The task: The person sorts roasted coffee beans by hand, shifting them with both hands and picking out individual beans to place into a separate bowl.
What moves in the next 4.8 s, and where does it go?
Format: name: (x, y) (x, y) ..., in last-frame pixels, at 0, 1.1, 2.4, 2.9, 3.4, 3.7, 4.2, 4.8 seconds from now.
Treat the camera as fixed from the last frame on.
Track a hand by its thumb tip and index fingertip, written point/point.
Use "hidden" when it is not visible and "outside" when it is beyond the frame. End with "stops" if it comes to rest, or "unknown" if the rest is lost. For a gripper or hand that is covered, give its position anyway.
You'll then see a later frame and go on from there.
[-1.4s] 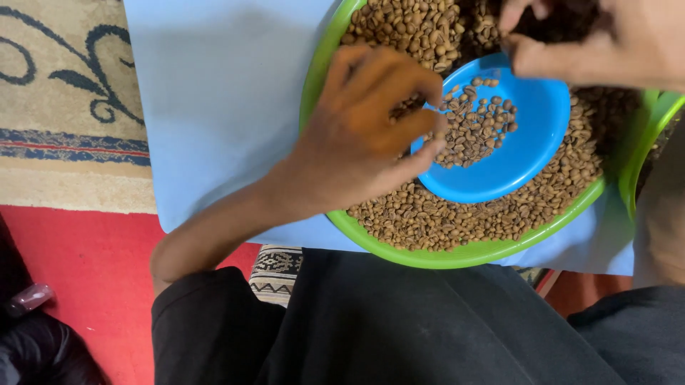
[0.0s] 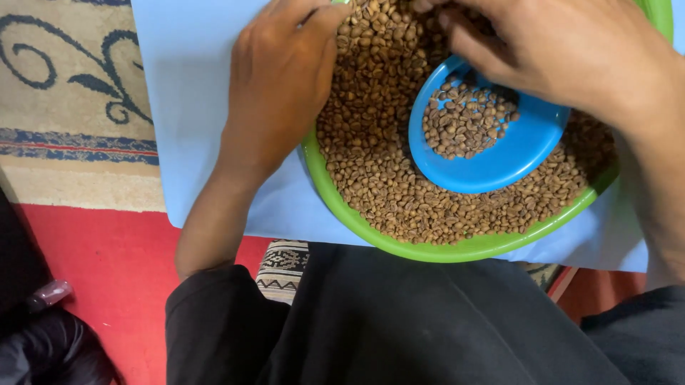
left hand: (332, 33)/(348, 3) (360, 75)/(358, 74) (368, 57)/(374, 42) (370, 42)/(378, 20) (375, 46)/(372, 28) (375, 50)/(371, 30) (372, 47)/(371, 30) (364, 39)/(372, 26)
right hand: (467, 33)/(465, 14) (485, 32)/(464, 17) (447, 87)/(453, 64) unknown

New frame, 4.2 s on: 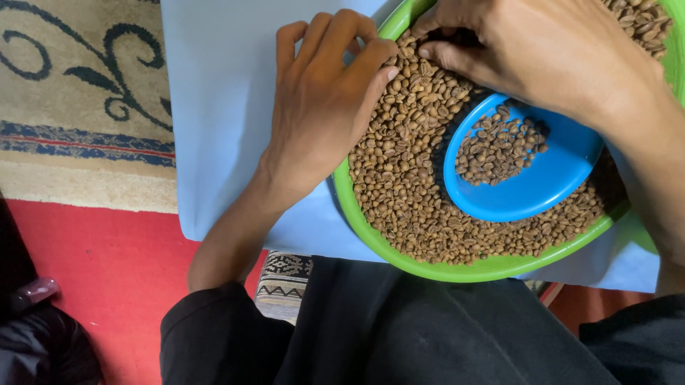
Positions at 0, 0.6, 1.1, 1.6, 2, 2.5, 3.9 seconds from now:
left hand: (391, 66)/(392, 51) (384, 59)/(394, 47) (354, 85)/(370, 75) (355, 75)/(361, 75) (357, 69)/(354, 76) (350, 70)/(346, 80) (470, 119)/(484, 90)
right hand: (446, 49)/(438, 24) (464, 46)/(455, 27) (486, 89)/(489, 71) (495, 90)/(498, 72) (494, 87)/(496, 71) (493, 88)/(500, 74) (530, 123)/(529, 103)

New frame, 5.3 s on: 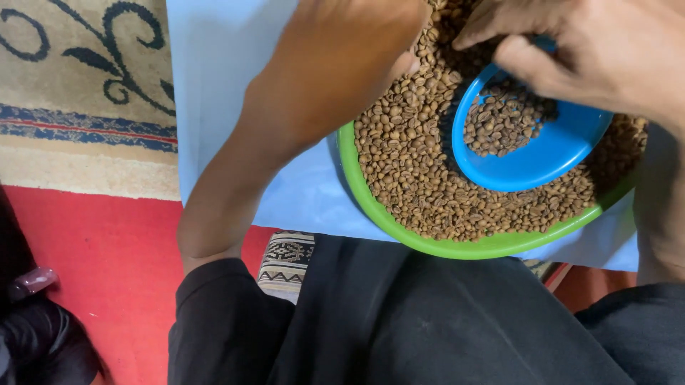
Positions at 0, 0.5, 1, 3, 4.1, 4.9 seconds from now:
right hand: (510, 45)/(485, 39) (471, 79)/(454, 73) (472, 75)/(464, 56) (477, 32)/outside (461, 70)/(454, 52) (457, 49)/(467, 20)

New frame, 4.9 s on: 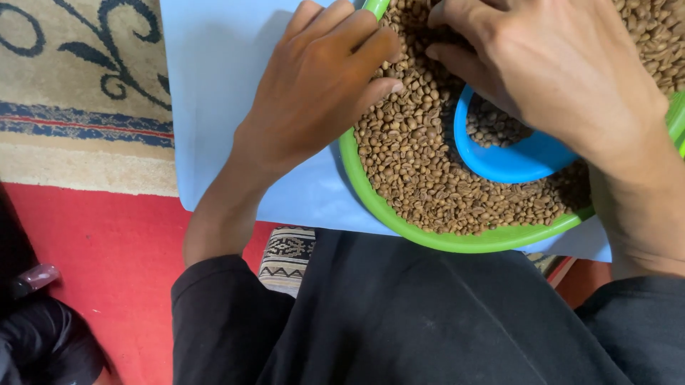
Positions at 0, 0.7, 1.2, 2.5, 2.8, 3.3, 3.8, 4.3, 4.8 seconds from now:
left hand: (392, 76)/(388, 53) (377, 72)/(383, 44) (382, 50)/(384, 34) (373, 83)/(367, 95) (378, 82)/(371, 94) (382, 79)/(377, 79) (385, 79)/(377, 88) (367, 80)/(363, 73) (365, 79)/(360, 70)
right hand: (451, 43)/(461, 12) (442, 76)/(457, 55) (417, 128)/(384, 105) (491, 75)/(483, 57) (495, 72)/(486, 54) (500, 66)/(500, 54) (448, 75)/(436, 45) (415, 81)/(415, 67) (411, 81)/(411, 68)

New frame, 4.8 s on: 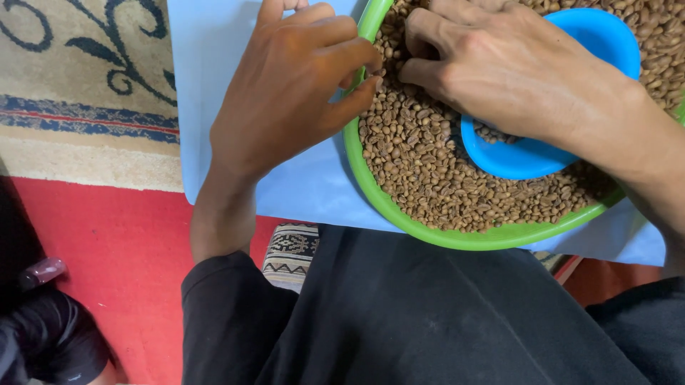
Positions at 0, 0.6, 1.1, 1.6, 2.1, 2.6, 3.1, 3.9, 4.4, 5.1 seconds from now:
roasted coffee bean: (380, 73) (453, 93) hidden hidden hidden hidden hidden hidden hidden hidden
left hand: (373, 74)/(368, 65) (450, 95)/(440, 87) (508, 90)/(519, 70) (489, 6)/outside outside outside outside outside outside outside
right hand: (420, 75)/(420, 62) (550, 94)/(549, 83) (584, 76)/(590, 58) (635, 40)/outside (645, 30)/(642, 3) (619, 33)/outside (634, 46)/(628, 7) outside outside outside

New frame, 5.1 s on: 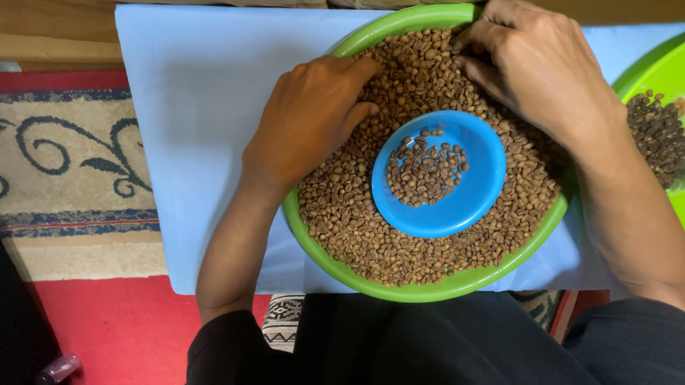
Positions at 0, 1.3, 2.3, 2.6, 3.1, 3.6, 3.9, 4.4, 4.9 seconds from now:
roasted coffee bean: hidden hidden (449, 74) (461, 70) (453, 176) hidden hidden hidden hidden
left hand: (364, 109)/(367, 74) (425, 55)/(439, 62) (438, 74)/(439, 74) (451, 73)/(453, 68) (446, 176)/(445, 168) (410, 157)/(405, 150) (382, 136)/(378, 126) (388, 113)/(387, 96) (377, 102)/(385, 71)
right hand: (477, 61)/(473, 42) (499, 176)/(500, 157) (500, 172)/(498, 151) (500, 169)/(498, 148) (505, 160)/(506, 137) (538, 129)/(536, 110) (540, 121)/(540, 104) (521, 81)/(521, 58) (494, 69)/(489, 46)

